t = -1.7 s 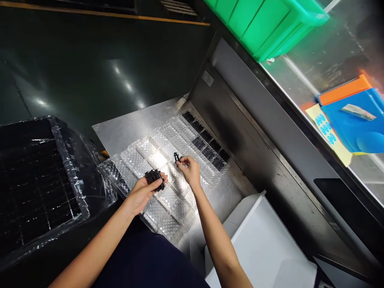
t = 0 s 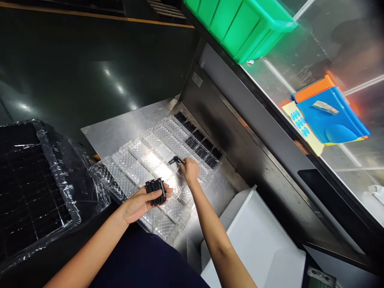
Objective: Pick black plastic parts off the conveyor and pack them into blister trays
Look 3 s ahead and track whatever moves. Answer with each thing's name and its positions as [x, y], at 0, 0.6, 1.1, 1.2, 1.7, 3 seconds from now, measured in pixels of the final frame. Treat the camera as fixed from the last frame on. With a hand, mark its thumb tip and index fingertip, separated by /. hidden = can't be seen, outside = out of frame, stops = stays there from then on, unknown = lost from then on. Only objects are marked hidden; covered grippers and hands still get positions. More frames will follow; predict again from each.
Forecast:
stack of black plastic parts: [156, 192] [160, 186] [159, 195] [158, 195] [150, 189] [159, 187]
black plastic part: [180, 162] [171, 187] hidden hidden hidden hidden
black plastic part: [172, 161] [172, 161] [172, 161] [172, 161] [173, 164] [173, 192]
left hand: [164, 191]/[166, 185] [168, 184]/[171, 179] [166, 196]/[170, 189] [166, 196]/[170, 189] [159, 188]/[161, 183] [172, 191]/[174, 180]
right hand: [181, 162]/[183, 161] [172, 194]/[171, 192] [161, 220]/[167, 190] [159, 221]/[164, 188] [170, 162]/[171, 160] [174, 190]/[175, 187]

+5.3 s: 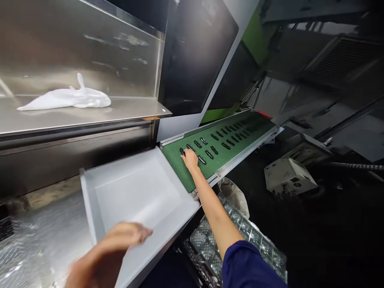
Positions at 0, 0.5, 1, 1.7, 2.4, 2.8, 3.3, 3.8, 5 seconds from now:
stack of black plastic parts: [182, 152] [148, 189] [108, 251] [108, 273] [168, 210] [157, 214] [121, 262] [127, 270] [160, 215]
black plastic part: [190, 147] hidden hidden [99, 285] hidden hidden hidden hidden hidden
black plastic part: [202, 160] [202, 160] [202, 160] [202, 160] [202, 160] [184, 180] [115, 264] hidden hidden
black plastic part: [209, 154] [209, 154] [209, 154] [209, 154] [209, 154] [209, 154] [209, 154] [209, 154] [189, 173]
left hand: [126, 227]/[146, 218] [158, 175]/[161, 175] [84, 266]/[105, 243] [83, 278]/[111, 254] [176, 202]/[178, 201] [161, 215]/[162, 209] outside/[110, 268] [117, 277]/[130, 256] [172, 207]/[173, 204]
right hand: [181, 151]/[183, 149] [175, 161]/[178, 166] unknown

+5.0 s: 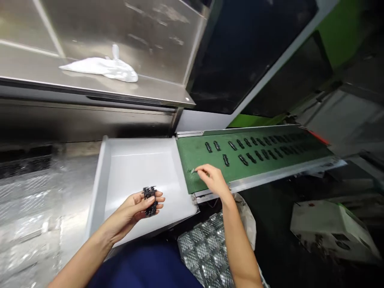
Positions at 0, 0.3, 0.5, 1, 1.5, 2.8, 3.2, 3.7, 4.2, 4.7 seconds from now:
stack of black plastic parts: [149, 201] [124, 220] [108, 219] [117, 206] [136, 185] [111, 224] [132, 218] [150, 200] [153, 190] [125, 190]
black plastic part: [194, 170] [141, 205] [126, 213] hidden hidden hidden hidden hidden hidden hidden
black plastic part: [208, 147] [208, 147] [208, 147] [208, 147] [204, 147] [135, 214] [146, 211] hidden hidden hidden
black plastic part: [217, 146] [217, 146] [217, 146] [217, 146] [217, 146] [217, 146] [217, 146] [217, 146] [209, 143] [137, 185]
left hand: [157, 198]/[162, 195] [129, 222]/[140, 215] [113, 218]/[125, 210] [121, 204]/[133, 198] [142, 180]/[148, 178] [120, 217]/[125, 216] [138, 215]/[147, 206] [155, 196]/[161, 193] [159, 185]/[164, 184] [132, 185]/[139, 180]
right hand: [200, 173]/[195, 173] [135, 213]/[128, 208] [109, 240]/[112, 195] [120, 234]/[118, 178] [199, 139]/[200, 139] [123, 248]/[117, 202] [132, 247]/[140, 187] [149, 226]/[161, 171] [205, 138]/[204, 138] [144, 188]/[139, 184]

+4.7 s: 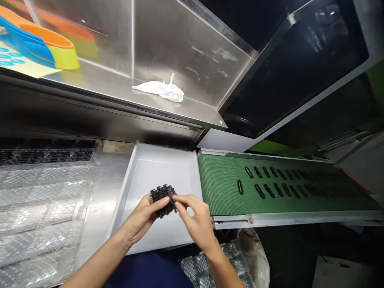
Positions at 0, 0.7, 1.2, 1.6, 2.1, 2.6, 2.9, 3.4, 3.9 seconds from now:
stack of black plastic parts: [162, 201] [144, 233] [172, 223] [171, 226] [154, 233] [139, 240] [142, 243] [149, 243] [136, 224]
black plastic part: [172, 198] [155, 227] hidden hidden hidden hidden hidden hidden hidden
black plastic part: [240, 187] [240, 187] [241, 188] [192, 232] [168, 224] [164, 232] [166, 235] [166, 233] hidden
left hand: [171, 198]/[173, 193] [151, 229]/[159, 216] [183, 225]/[183, 214] [184, 228]/[186, 221] [166, 228]/[169, 221] [155, 240]/[159, 227] [159, 242]/[163, 231] [160, 243]/[166, 227] [152, 233]/[157, 217]
right hand: [180, 203]/[174, 197] [144, 267]/[156, 209] [238, 185]/[238, 182] [208, 221]/[202, 224] [162, 244]/[163, 213] [168, 242]/[163, 215] [170, 246]/[160, 219] [166, 248]/[160, 218] [156, 232]/[160, 212]

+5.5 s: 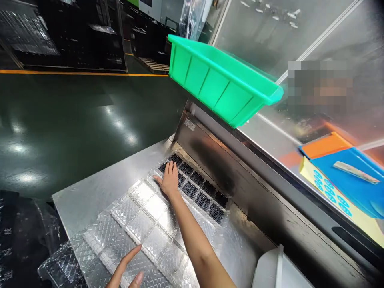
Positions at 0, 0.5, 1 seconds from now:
right hand: [155, 174]/[168, 163] [190, 181]/[185, 176] [182, 179]/[181, 178]

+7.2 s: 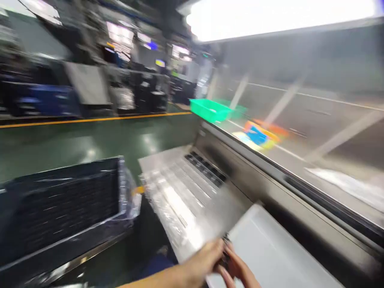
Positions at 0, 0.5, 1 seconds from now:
stack of black plastic parts: [225, 252] outside outside
left hand: [225, 239]/[233, 244] outside outside

